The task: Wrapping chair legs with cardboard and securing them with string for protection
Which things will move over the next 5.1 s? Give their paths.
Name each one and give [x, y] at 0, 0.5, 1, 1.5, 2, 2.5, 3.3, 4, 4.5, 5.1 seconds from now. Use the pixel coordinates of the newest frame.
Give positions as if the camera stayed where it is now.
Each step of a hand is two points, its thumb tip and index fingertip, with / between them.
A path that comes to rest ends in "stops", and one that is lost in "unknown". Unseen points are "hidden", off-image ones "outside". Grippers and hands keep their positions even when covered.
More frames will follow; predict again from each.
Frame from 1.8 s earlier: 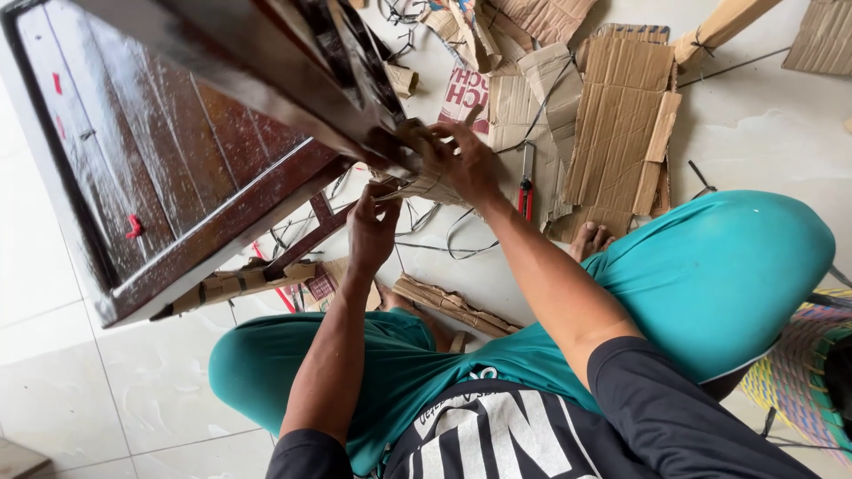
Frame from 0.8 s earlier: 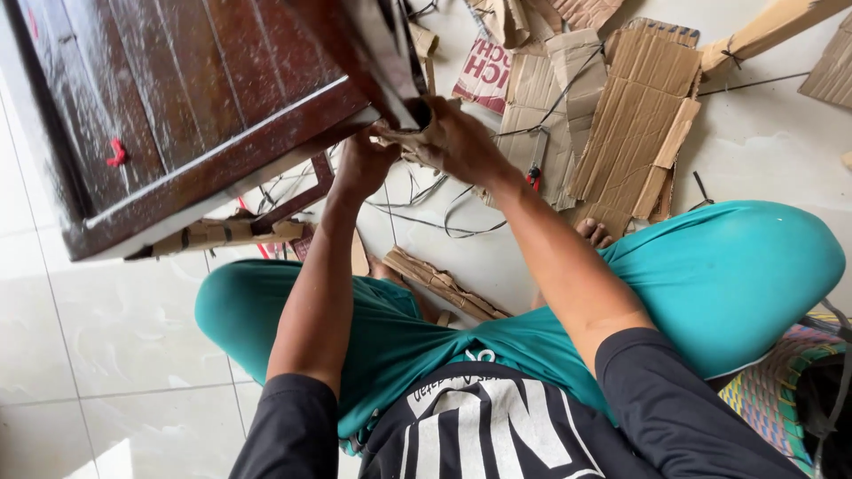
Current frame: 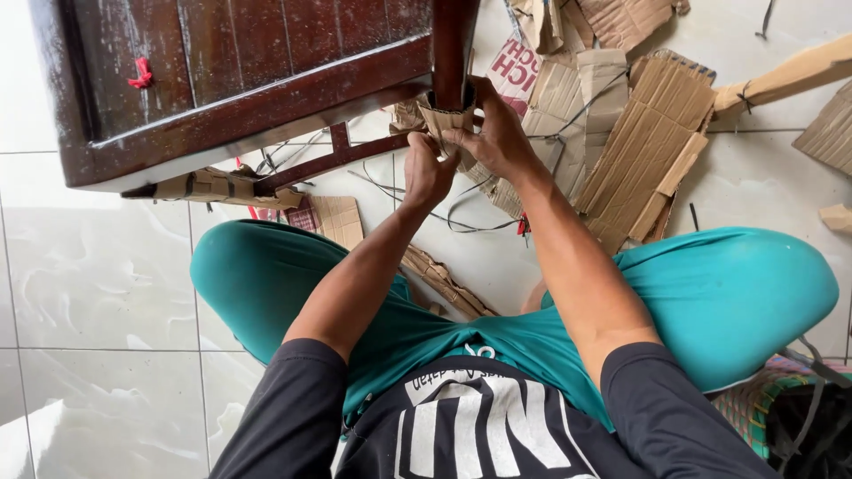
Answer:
curled cardboard sleeve: [449, 124] [453, 115] [453, 119] [456, 117] [454, 114] [450, 115] [453, 107] [458, 99] [462, 95] [454, 109]
black string: [575, 117] [575, 117] [575, 117] [575, 117] [575, 117] [575, 117] [575, 117] [562, 103] [599, 64] [772, 77]
left hand: [457, 151]/[437, 147] [454, 130]/[436, 113] [424, 85]/[436, 115] [411, 99]/[407, 131] [450, 132]/[447, 129] [453, 127]/[423, 84] [467, 119]/[437, 96] [464, 107]/[437, 88] [457, 108]/[447, 85] [455, 114]/[434, 82]
right hand: [443, 130]/[452, 89] [439, 126]/[455, 75] [435, 131]/[452, 77] [440, 122]/[457, 83] [442, 111]/[474, 70] [467, 138]/[461, 74] [458, 173]/[464, 109] [555, 131]/[543, 99] [610, 48]/[607, 59] [792, 72]/[770, 64]

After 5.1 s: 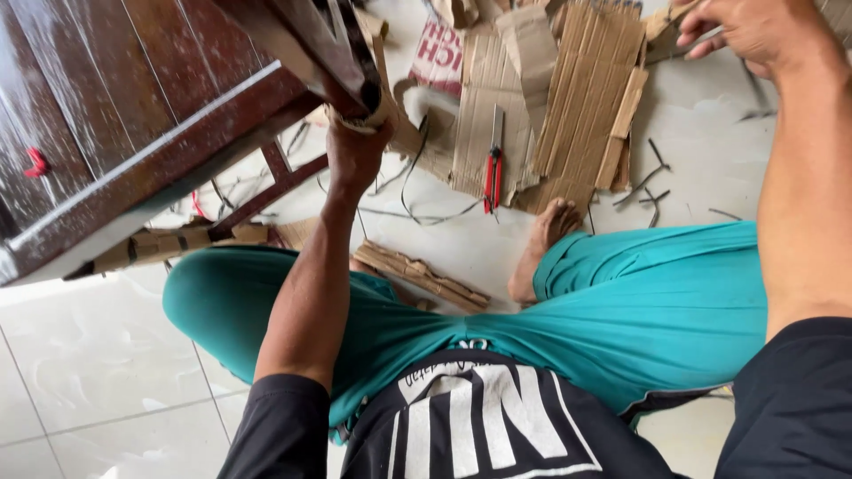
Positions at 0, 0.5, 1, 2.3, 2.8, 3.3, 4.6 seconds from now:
curled cardboard sleeve: [390, 121] [382, 108] [396, 84] [390, 117] [380, 115] stops
black string: [695, 27] [549, 104] [553, 90] [377, 109] [376, 114] [404, 148] [393, 158]
left hand: [394, 125]/[366, 98] [393, 115]/[359, 92] [398, 106]/[371, 93] [360, 98]/[377, 130] [361, 109]/[367, 131] [405, 148]/[407, 168] [386, 138]/[391, 145]
right hand: [712, 17]/[690, 14] [584, 120]/[583, 114] [553, 106]/[566, 92] [397, 78]/[386, 76] [394, 87]/[389, 87] [414, 169]/[406, 178] [401, 173]/[396, 180]

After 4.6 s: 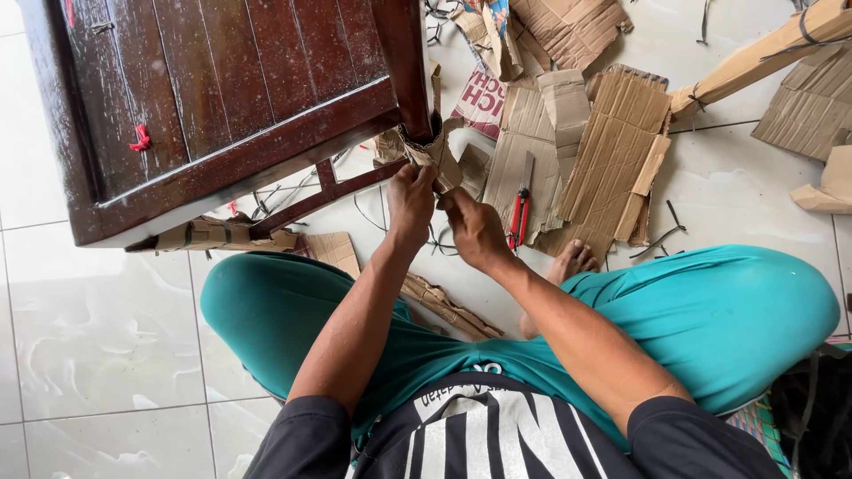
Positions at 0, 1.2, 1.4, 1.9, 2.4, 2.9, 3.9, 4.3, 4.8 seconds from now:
black string: [437, 186] [435, 171] [443, 175] [438, 156] [444, 155] [436, 159] [430, 157] [435, 150] [442, 154]
left hand: [432, 167]/[435, 174] [452, 182]/[450, 183] [439, 186]/[438, 185] [404, 157]/[415, 166] [418, 140]/[424, 154] [421, 161]/[420, 169] [384, 131]/[384, 162] [394, 144]/[398, 172] [438, 184]/[438, 189]
right hand: [445, 202]/[439, 207] [438, 165]/[441, 177] [463, 143]/[457, 157] [484, 121]/[475, 135] [473, 130]/[469, 135] [462, 158]/[446, 168] [452, 163]/[453, 158] [462, 157]/[463, 155] [459, 172]/[438, 153]

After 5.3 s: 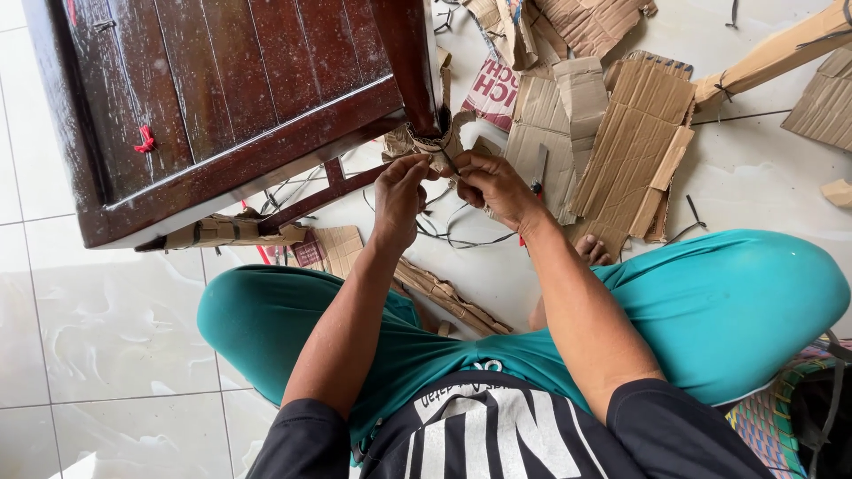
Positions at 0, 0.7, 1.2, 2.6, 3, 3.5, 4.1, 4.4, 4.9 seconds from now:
right hand: [465, 171]/[452, 169] [463, 176]/[452, 195] [468, 179]/[463, 192] [463, 148]/[463, 145] [468, 149]/[472, 148] [462, 147]/[462, 143] [446, 173]/[443, 168] [441, 169]/[441, 164] [442, 161]/[449, 155]

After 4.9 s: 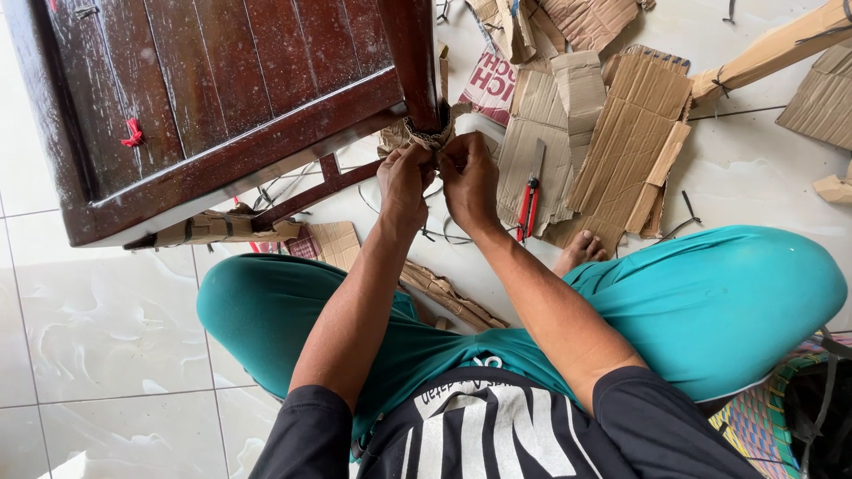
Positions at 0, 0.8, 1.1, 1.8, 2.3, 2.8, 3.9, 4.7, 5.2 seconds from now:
left hand: [427, 151]/[421, 157] [432, 154]/[416, 159] [430, 151]/[415, 159] [430, 151]/[418, 158] [410, 145]/[412, 158] [381, 131]/[383, 152] [411, 155]/[411, 156] [446, 165]/[428, 167] [425, 163]/[426, 159]
right hand: [441, 157]/[448, 151] [439, 152]/[444, 153] [432, 151]/[446, 155] [478, 129]/[484, 125] [453, 154]/[445, 165] [481, 119]/[474, 137] [468, 161]/[459, 162] [454, 178]/[430, 150] [452, 178]/[429, 156]

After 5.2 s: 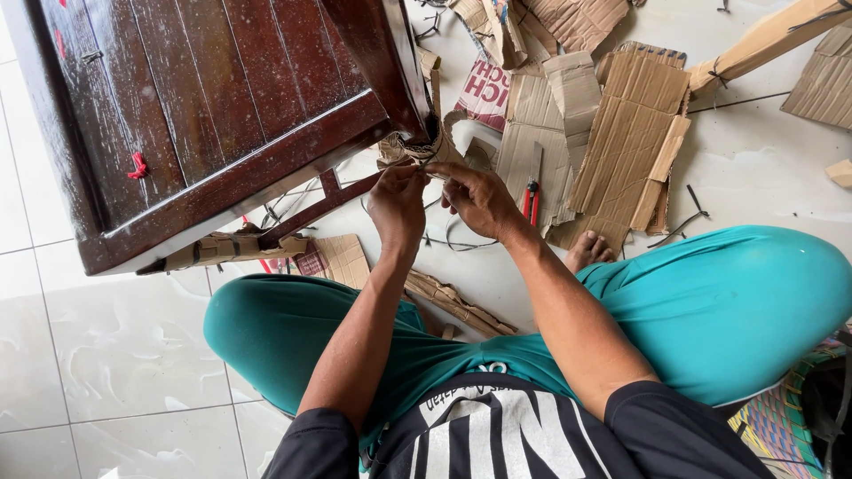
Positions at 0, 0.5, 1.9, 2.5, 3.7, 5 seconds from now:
black string: [423, 165] [422, 164] [428, 159] [419, 165] [424, 147] [406, 144]
red utility knife: [532, 190] [532, 190] [532, 190] [532, 190] [530, 185] [445, 176]
left hand: [422, 175]/[424, 172] [414, 176]/[414, 167] [385, 151]/[388, 168] [384, 143]/[386, 164] [412, 163]/[417, 171] [406, 171]/[404, 178]
right hand: [450, 189]/[426, 169] [449, 182]/[431, 165] [451, 151]/[446, 162] [439, 183]/[431, 177] [525, 179]/[546, 172] [451, 182]/[441, 173]

